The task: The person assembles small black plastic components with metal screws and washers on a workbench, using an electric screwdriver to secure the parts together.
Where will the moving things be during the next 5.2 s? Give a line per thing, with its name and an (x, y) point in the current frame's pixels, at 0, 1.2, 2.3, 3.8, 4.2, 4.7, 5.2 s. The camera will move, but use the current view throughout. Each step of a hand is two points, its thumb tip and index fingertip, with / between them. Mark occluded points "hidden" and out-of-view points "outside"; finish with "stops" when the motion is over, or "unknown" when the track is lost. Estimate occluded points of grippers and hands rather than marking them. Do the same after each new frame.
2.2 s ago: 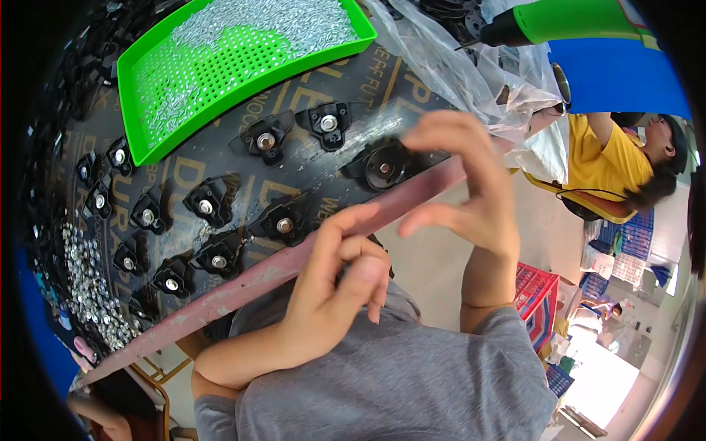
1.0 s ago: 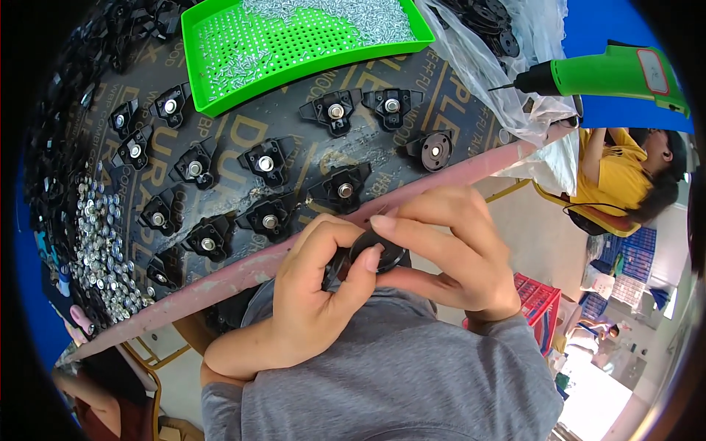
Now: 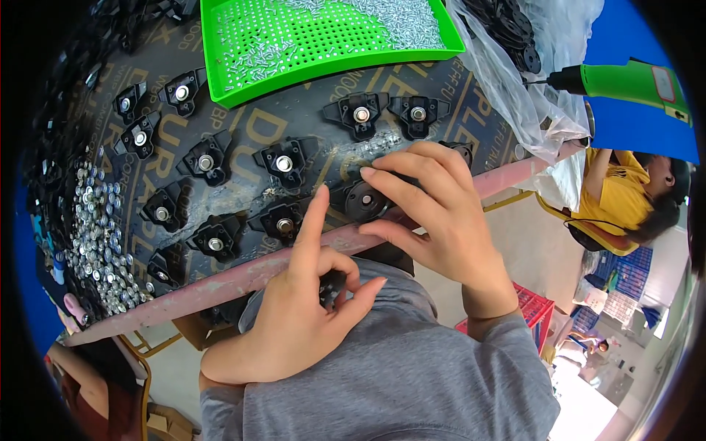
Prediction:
black plastic disc: (332, 288) (306, 272) (287, 224) stops
bunch of black plastic discs: hidden hidden hidden (441, 13) (272, 297) (275, 304) (297, 307)
black plastic disc: hidden hidden hidden hidden hidden (277, 258) (301, 265)
left hand: (372, 287)/(316, 189) (310, 293)/(294, 262) (251, 237)/(259, 201) (188, 299)/(248, 221) (217, 246)/(269, 193) (229, 259)/(288, 215) (304, 301)/(305, 230)
right hand: (378, 229)/(375, 174) (332, 268)/(340, 264) (316, 246)/(291, 196) (450, 25)/outside (288, 312)/(216, 286) (293, 298)/(253, 263) (305, 277)/(309, 261)

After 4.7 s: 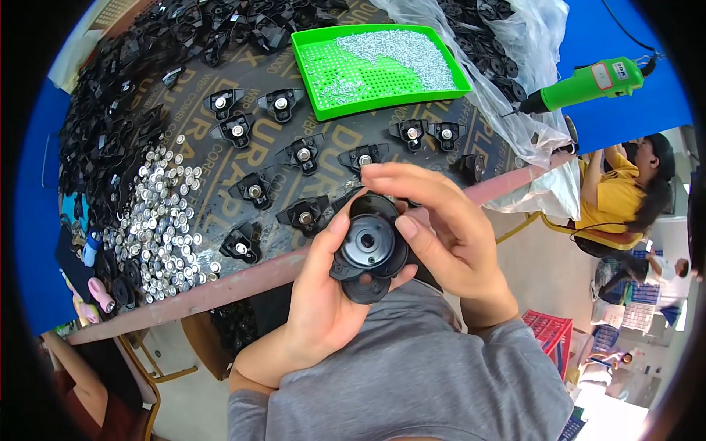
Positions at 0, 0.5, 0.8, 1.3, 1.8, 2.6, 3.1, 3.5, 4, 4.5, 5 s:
bunch of black plastic discs: (368, 249) (377, 263) (361, 285) (331, 312) (326, 318) (332, 317) (299, 305) (289, 315) (277, 319) (251, 325) (240, 329)
black plastic disc: (375, 208) (391, 215) (383, 237) (336, 270) (310, 218) (307, 217) (299, 216) stops
black plastic disc: hidden hidden hidden hidden hidden hidden hidden (301, 282) (286, 292) (248, 291) (244, 248)
left hand: (329, 217)/(372, 192) (387, 252)/(383, 203) (365, 267)/(375, 245) (346, 298)/(342, 291) (341, 310)/(344, 298) (347, 318)/(358, 297) (317, 310)/(314, 253) (301, 314)/(298, 244) (297, 307)/(291, 280) (275, 319)/(266, 299) (258, 325)/(256, 307)
right hand: (390, 233)/(373, 195) (391, 229)/(398, 210) (389, 228)/(380, 203) (357, 292)/(325, 244) (340, 239)/(303, 200) (333, 237)/(303, 199) (333, 296)/(322, 268) (326, 271)/(308, 249) (302, 296)/(307, 275) (292, 292)/(240, 266) (286, 254)/(237, 231)

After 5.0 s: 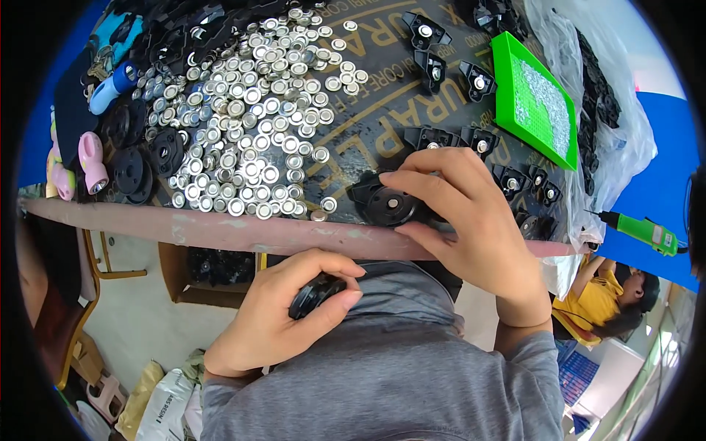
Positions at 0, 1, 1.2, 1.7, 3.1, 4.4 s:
bunch of black plastic discs: (318, 295) (349, 296) (370, 282) (372, 274) (351, 280) (293, 191)
black plastic disc: hidden hidden hidden (434, 234) (421, 143) (420, 130)
left hand: (350, 298)/(354, 275) (378, 316)/(389, 249) (402, 299)/(403, 220) (416, 279)/(418, 243) (371, 272)/(394, 252) (335, 154)/(368, 137)
right hand: (416, 229)/(395, 181) (417, 294)/(422, 225) (409, 308)/(407, 254) (460, 233)/(465, 223) (438, 171)/(438, 121) (435, 162)/(434, 109)

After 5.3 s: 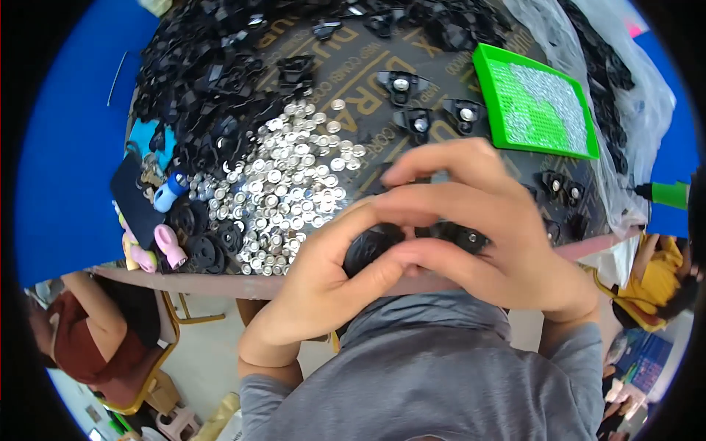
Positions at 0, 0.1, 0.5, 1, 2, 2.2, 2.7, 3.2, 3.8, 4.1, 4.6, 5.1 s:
bunch of black plastic discs: (373, 249) (384, 256) (387, 285) (426, 297) (366, 256) (379, 252) (395, 260) (457, 294) hidden hidden hidden hidden
black plastic disc: hidden hidden (427, 272) (489, 278) (480, 182) (478, 180) stops
black plastic disc: hidden hidden hidden hidden hidden hidden hidden (500, 289) (537, 245) (528, 257) (543, 247) (538, 219)
black plastic disc: hidden hidden hidden hidden hidden hidden hidden hidden (497, 275) (499, 267) (500, 266) (484, 258)
left hand: (405, 255)/(418, 219) (424, 260)/(423, 213) (430, 274)/(436, 224) (460, 293)/(459, 285) (372, 255)/(375, 223) (387, 250)/(381, 209) (416, 254)/(400, 220) (487, 299)/(499, 262) (525, 270)/(518, 244) (518, 260)/(528, 234) (526, 267)/(524, 244) (507, 253)/(508, 222)
right hand: (413, 239)/(401, 201) (407, 236)/(400, 212) (456, 290)/(463, 278) (489, 300)/(501, 300) (489, 206)/(479, 161) (488, 206)/(478, 163) (482, 203)/(469, 160) (510, 296)/(524, 259) (551, 246)/(558, 243) (530, 274)/(544, 250) (551, 255)/(564, 230) (538, 241)/(553, 198)

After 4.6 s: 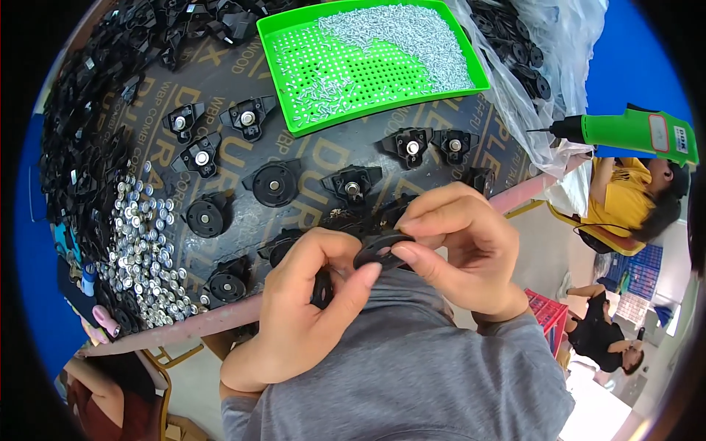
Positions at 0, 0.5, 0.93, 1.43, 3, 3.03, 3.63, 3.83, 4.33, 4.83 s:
black plastic disc: (384, 249) (366, 214) (352, 190) (355, 186) stops
black plastic disc: (321, 288) (285, 290) (229, 301) (249, 295) (246, 278) (247, 278) (362, 244) (400, 279) (420, 156) (410, 147)
left hand: (370, 277)/(355, 252) (328, 271)/(307, 238) (253, 323)/(226, 272) (270, 291)/(253, 257) (274, 271)/(265, 242) (275, 271)/(265, 241) (383, 271)/(318, 158) (395, 294)/(398, 246) (459, 304)/(469, 268) (452, 312)/(463, 276)
right hand: (397, 258)/(404, 225) (388, 236)/(375, 183) (382, 212)/(349, 173) (381, 209)/(351, 165) (392, 208)/(360, 166) (391, 208)/(359, 166) (380, 255)/(384, 235) (399, 322)/(426, 288) (423, 184)/(421, 135) (416, 175)/(409, 130)

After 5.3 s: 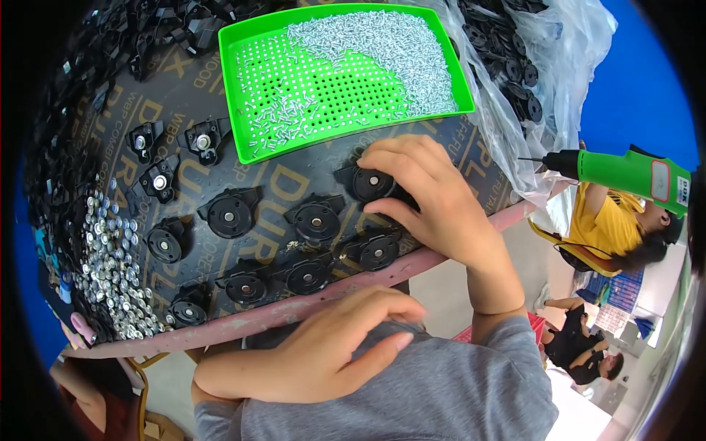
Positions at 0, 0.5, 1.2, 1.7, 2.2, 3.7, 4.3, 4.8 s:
bunch of black plastic discs: hidden hidden (500, 51) (495, 100) (477, 203) (420, 303) stops
black plastic disc: hidden hidden hidden hidden (397, 202) (438, 184) (433, 174) (438, 170)
left hand: (406, 349)/(423, 316) (303, 266)/(312, 221) (292, 289)/(304, 262) (368, 209)/(345, 132) (383, 187)/(400, 142) (411, 304)/(428, 257) (415, 311)/(427, 271) (417, 309)/(431, 273)
right hand: (379, 208)/(369, 164) (487, 114)/(499, 83) (494, 59)/(502, 46) (500, 132)/(483, 102) (473, 220)/(467, 177) (443, 216)/(451, 166) (442, 201)/(434, 157) (450, 194)/(444, 149)

